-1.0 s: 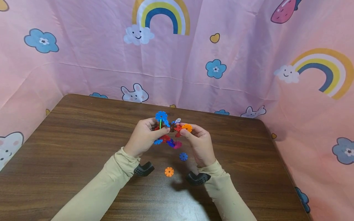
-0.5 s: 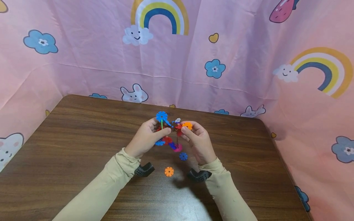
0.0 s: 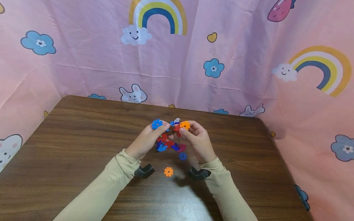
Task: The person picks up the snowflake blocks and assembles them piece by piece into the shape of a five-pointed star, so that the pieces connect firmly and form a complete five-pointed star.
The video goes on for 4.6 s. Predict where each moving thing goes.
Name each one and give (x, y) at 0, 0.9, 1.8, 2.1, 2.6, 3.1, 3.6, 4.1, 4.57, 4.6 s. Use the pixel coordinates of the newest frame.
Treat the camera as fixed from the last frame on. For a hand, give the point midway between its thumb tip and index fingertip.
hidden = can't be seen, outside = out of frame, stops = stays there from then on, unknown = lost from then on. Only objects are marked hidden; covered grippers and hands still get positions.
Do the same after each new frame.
large multicolored snowflake block assembly: (170, 137) (170, 138) (171, 138) (171, 138) (169, 137) (167, 135) (170, 136) (169, 141) (168, 150) (168, 150)
left hand: (165, 126) (166, 126) (167, 128) (170, 132) (169, 130) (162, 121) (163, 126) (162, 132) (165, 138) (165, 139)
right hand: (175, 126) (176, 126) (177, 127) (177, 127) (185, 122) (170, 138) (173, 135) (171, 140) (168, 149) (168, 149)

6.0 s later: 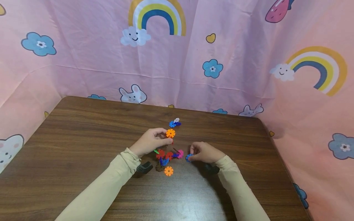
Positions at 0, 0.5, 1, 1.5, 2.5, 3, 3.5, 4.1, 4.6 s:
large multicolored snowflake block assembly: (168, 151) (167, 150) (167, 145) stops
blue snowflake disc: (189, 157) (181, 139) (177, 138) (177, 135) stops
left hand: (166, 139) (166, 137) (164, 132) (162, 129) (164, 133) (164, 135) (164, 133) (164, 132) (164, 129)
right hand: (185, 157) (174, 140) (171, 139) (171, 137) stops

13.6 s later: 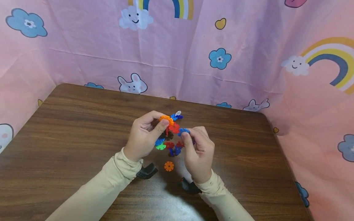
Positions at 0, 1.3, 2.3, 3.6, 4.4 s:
large multicolored snowflake block assembly: (170, 139) (170, 139) (168, 136) (159, 135) (161, 138)
blue snowflake disc: (183, 132) (183, 133) (177, 128) (165, 122) (169, 125)
small blue and white snowflake block cluster: (176, 116) (176, 116) (176, 116) (177, 118) (180, 124)
left hand: (163, 121) (163, 123) (171, 129) (156, 126) (158, 130)
right hand: (176, 133) (175, 135) (171, 129) (173, 117) (172, 124)

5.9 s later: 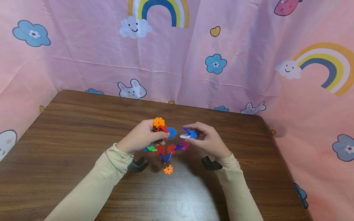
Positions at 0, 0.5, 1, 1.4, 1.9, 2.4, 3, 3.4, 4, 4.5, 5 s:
large multicolored snowflake block assembly: (165, 144) (167, 146) (167, 146) (167, 145) (168, 143) (169, 143) (171, 145) (169, 139) (174, 136) (171, 146) (165, 150)
blue snowflake disc: (172, 133) (174, 134) (174, 134) (174, 134) (173, 131) (174, 129) (176, 132) (172, 125) (174, 123) (169, 133) (162, 140)
small blue and white snowflake block cluster: (189, 133) (185, 137) (186, 136) (186, 136) (186, 132) (185, 130) (187, 132) (184, 124) (184, 119) (177, 126) (167, 131)
left hand: (161, 135) (163, 136) (163, 136) (164, 136) (165, 133) (166, 132) (168, 135) (164, 128) (163, 120) (165, 130) (161, 134)
right hand: (179, 134) (176, 138) (180, 136) (180, 136) (181, 130) (180, 125) (181, 129) (181, 121) (181, 125) (174, 133) (168, 138)

